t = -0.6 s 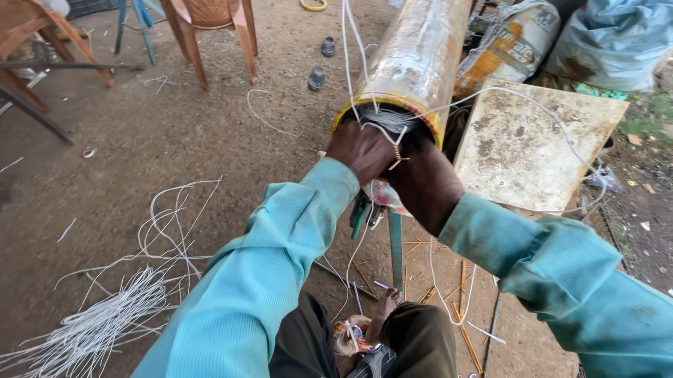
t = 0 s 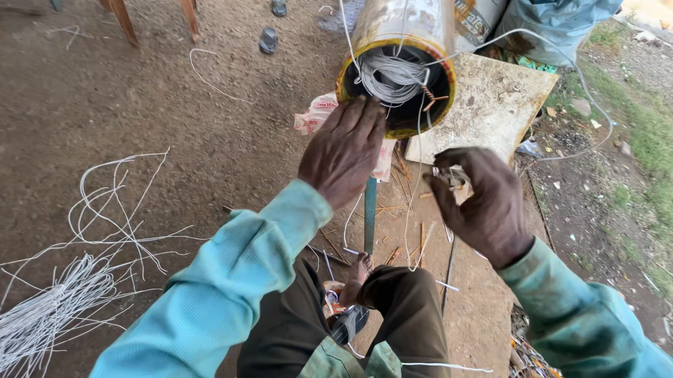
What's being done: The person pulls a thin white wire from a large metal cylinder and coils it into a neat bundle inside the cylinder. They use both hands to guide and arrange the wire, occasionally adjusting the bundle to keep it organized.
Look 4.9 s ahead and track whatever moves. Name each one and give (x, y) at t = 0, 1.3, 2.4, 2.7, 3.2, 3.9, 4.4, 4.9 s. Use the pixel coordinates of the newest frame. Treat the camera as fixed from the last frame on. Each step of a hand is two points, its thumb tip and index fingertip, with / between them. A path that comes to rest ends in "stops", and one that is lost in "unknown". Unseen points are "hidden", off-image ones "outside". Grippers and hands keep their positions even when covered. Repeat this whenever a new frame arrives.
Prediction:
coiled white wire with twisted copper end: (391, 78) (401, 76) hidden hidden hidden hidden (415, 77) (399, 72)
left hand: (366, 150)/(376, 109) (380, 134)/(389, 96) unknown
right hand: (430, 178)/(443, 163) (426, 115)/(454, 74) (478, 110)/(469, 113) (487, 116)/(476, 112) (474, 128)/(461, 115) (430, 151)/(423, 105) (428, 143)/(420, 113) (404, 125)/(397, 104)

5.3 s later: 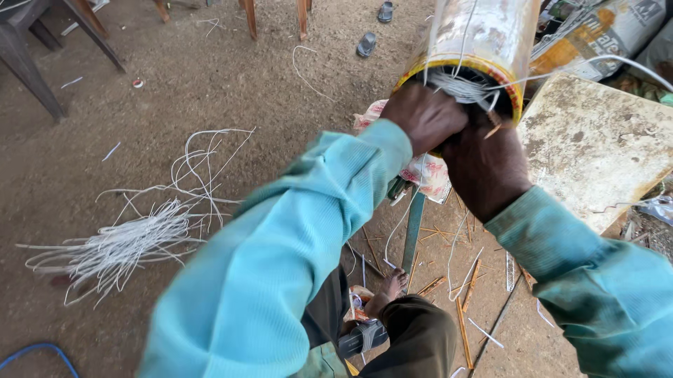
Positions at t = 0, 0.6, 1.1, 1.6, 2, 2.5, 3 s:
coiled white wire with twisted copper end: (459, 87) (481, 96) (506, 104) (498, 105) (470, 96) (456, 102) (455, 97)
left hand: (442, 118)/(443, 115) (432, 139)/(431, 126) (447, 154)/(450, 140) (438, 157)/(440, 146) (438, 149)/(457, 109) (426, 152)/(446, 115) (439, 127)/(440, 120)
right hand: (451, 146)/(447, 121) (470, 180)/(462, 136) (492, 148)/(495, 133) (476, 144)/(477, 122) (451, 186)/(464, 133) (454, 203)/(460, 158) (455, 166)/(458, 123)

